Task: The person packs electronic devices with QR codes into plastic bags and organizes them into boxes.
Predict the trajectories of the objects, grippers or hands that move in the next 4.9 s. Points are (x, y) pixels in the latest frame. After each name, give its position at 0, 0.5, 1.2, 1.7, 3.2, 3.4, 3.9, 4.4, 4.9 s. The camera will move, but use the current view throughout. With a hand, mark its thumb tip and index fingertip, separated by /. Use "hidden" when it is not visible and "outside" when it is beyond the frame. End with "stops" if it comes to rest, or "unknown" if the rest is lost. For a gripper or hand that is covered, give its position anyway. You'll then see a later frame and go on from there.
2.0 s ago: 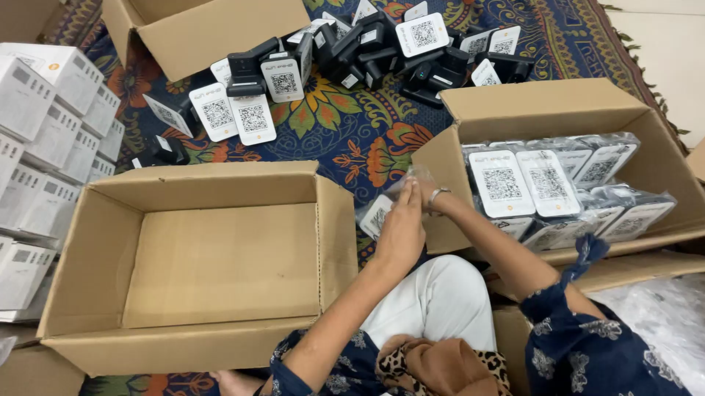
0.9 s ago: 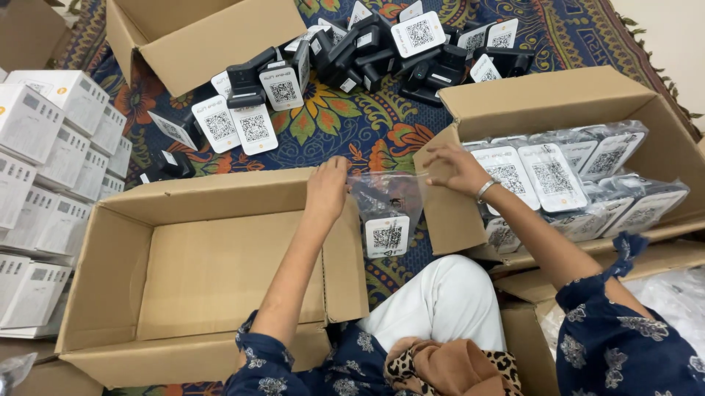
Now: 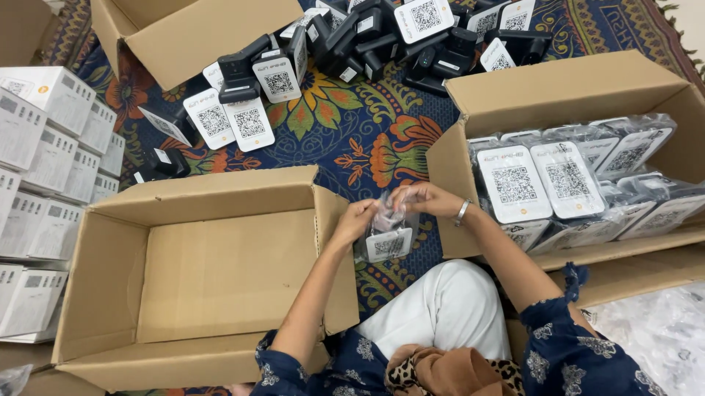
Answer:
QR code device in clear plastic bag: (388, 238) (386, 241) (388, 239) (386, 240) (484, 174) (557, 161) (601, 163) (579, 155) (609, 157)
left hand: (378, 203)/(387, 212) (378, 211)/(374, 201) (389, 220)/(381, 215) (379, 209)/(372, 199) (450, 205)/(438, 182) (495, 227)/(494, 199) (490, 235)/(522, 208) (483, 236)/(520, 205) (482, 230)/(516, 206)
right hand: (401, 211)/(397, 212) (394, 209)/(388, 209) (401, 195)/(398, 189) (395, 231)/(384, 190) (465, 204)/(476, 181) (557, 188)/(568, 164) (623, 168)/(616, 157) (599, 161)/(600, 155) (607, 175)/(647, 155)

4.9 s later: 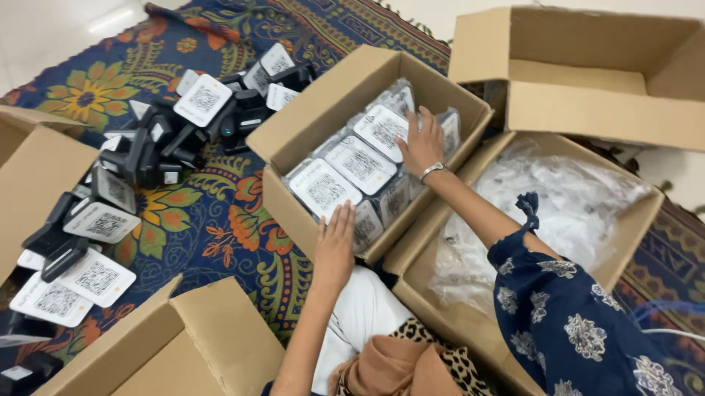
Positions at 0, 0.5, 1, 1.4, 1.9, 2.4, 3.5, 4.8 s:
clear plastic bag: hidden (480, 253) (473, 244) (421, 233) (310, 280) (208, 270) (235, 269) (242, 260)
left hand: (340, 241)/(350, 206) (445, 284)/(449, 255) (435, 285)/(436, 254) (379, 246)/(369, 219) (275, 261)/(271, 258) (155, 295)/(173, 296) (163, 300)/(209, 273) (242, 271)/(236, 249)
right hand: (402, 141)/(413, 113) (485, 232)/(489, 220) (458, 222)/(463, 220) (449, 183)/(448, 187) (276, 235)/(284, 236) (275, 197)/(272, 215) (271, 209)/(269, 212) (273, 255)/(252, 240)

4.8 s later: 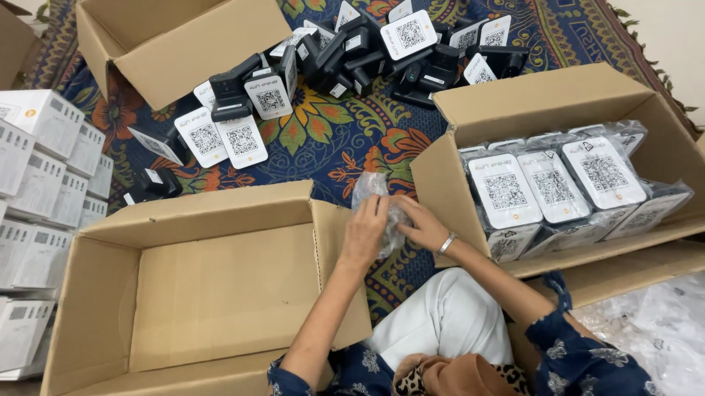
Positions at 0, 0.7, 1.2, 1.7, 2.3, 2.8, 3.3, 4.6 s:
black device with white QR code face: (413, 89) (402, 84) (392, 92) (320, 167) (320, 168) (322, 174) (339, 190) (352, 174)
clear plastic bag: (377, 211) (371, 192) (365, 199) (365, 202) (367, 212) (372, 216) (382, 227) (378, 228)
left hand: (376, 221)/(384, 200) (361, 200)/(365, 190) (354, 213)/(359, 200) (347, 213)/(351, 199) (349, 218)/(352, 210) (355, 225)/(360, 215) (361, 221)/(363, 220) (359, 224)/(363, 222)
right hand: (402, 222)/(392, 198) (396, 98)/(413, 85) (390, 94)/(403, 70) (328, 171)/(315, 162) (325, 165)/(316, 169) (321, 173)/(324, 171) (332, 191)/(349, 174) (359, 165)/(357, 148)

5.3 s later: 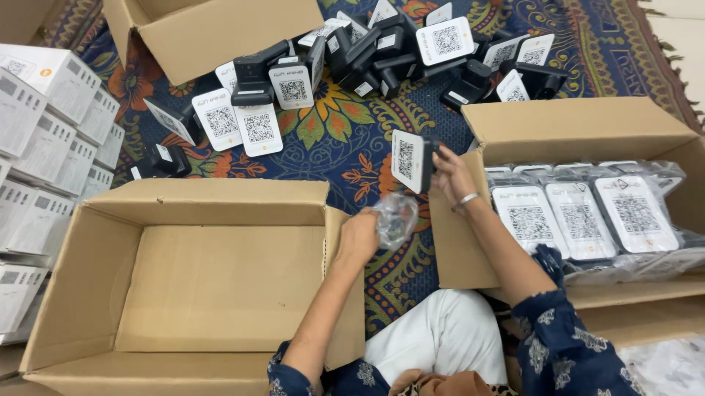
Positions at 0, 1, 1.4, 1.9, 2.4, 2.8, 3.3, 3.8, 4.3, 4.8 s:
black device with white QR code face: (413, 161) (426, 262) (426, 272) (425, 268) (408, 237) (459, 233) (489, 218) (447, 237) (436, 221) (429, 211)
clear plastic bag: (394, 219) (441, 217) (457, 232) (453, 230) (416, 186) (403, 211) (422, 231) (411, 208) (424, 200) (427, 207)
left hand: (368, 227)/(377, 218) (423, 247)/(413, 234) (435, 255)/(428, 243) (438, 252)/(429, 232) (416, 211)/(400, 194) (397, 191)/(382, 197) (407, 229)/(420, 196) (404, 226)/(437, 192) (435, 286)/(459, 254) (463, 287)/(442, 257)
right hand: (436, 156)/(427, 143) (435, 240)/(414, 229) (433, 242)/(414, 230) (423, 239)/(405, 228) (436, 243)/(424, 229) (488, 243)/(469, 239) (530, 227)/(503, 218) (487, 235)/(473, 228) (461, 245)/(451, 232) (444, 238)/(449, 223)

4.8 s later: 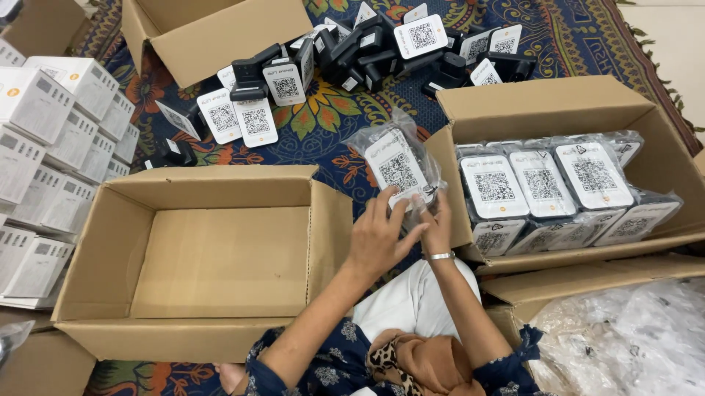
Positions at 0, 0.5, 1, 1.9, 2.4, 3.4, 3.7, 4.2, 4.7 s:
black device with white QR code face: (398, 168) (400, 178) (377, 201) (384, 241) (382, 238) (390, 233) (400, 165) (614, 205) (640, 160)
clear plastic bag: (395, 165) (395, 181) (388, 204) (384, 231) (384, 223) (389, 228) (402, 172) (606, 212) (632, 165)
left hand: (424, 225)/(404, 200) (397, 220)/(397, 216) (404, 237)/(397, 237) (364, 232)/(356, 189) (372, 204)/(371, 180) (389, 224)/(374, 216) (384, 156)/(379, 156) (597, 169)/(578, 189) (559, 171)/(539, 182)
right hand: (416, 197)/(421, 185) (428, 197)/(416, 198) (406, 194)/(404, 202) (390, 224)/(382, 215) (421, 203)/(420, 195) (400, 206)/(413, 190) (483, 203)/(489, 188) (632, 233)/(610, 217) (664, 164)/(653, 170)

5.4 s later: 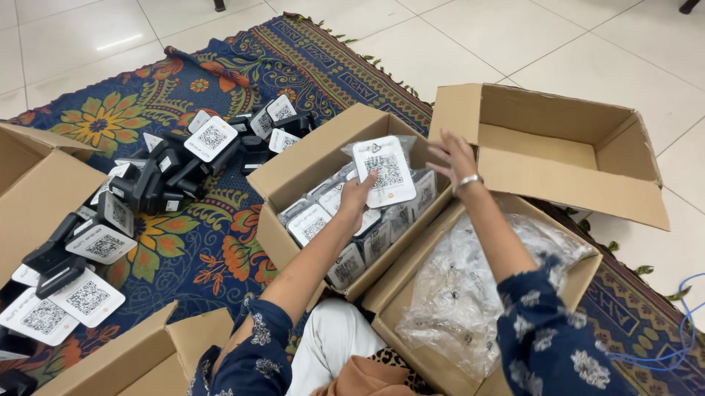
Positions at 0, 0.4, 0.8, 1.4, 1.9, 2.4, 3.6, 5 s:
black device with white QR code face: (383, 172) (405, 183) (409, 148) (413, 160) (405, 166) (410, 172) stops
clear plastic bag: (382, 167) (405, 183) (408, 152) (413, 160) (405, 166) (410, 172) stops
clear plastic bag: hidden hidden hidden hidden hidden (447, 290) (356, 243) (253, 212)
left hand: (378, 174)/(384, 181) (400, 188)/(400, 189) (378, 175)/(367, 175) (295, 177)/(299, 188) (314, 180)/(314, 196) (399, 221)/(397, 221) (323, 187)/(338, 207) (192, 180)/(188, 198)
right hand: (444, 131)/(444, 132) (424, 195)/(416, 192) (435, 146)/(429, 145) (433, 159)/(433, 158) (420, 167)/(423, 155) (446, 257)/(444, 250) (372, 225)/(368, 223) (320, 204)/(326, 214)

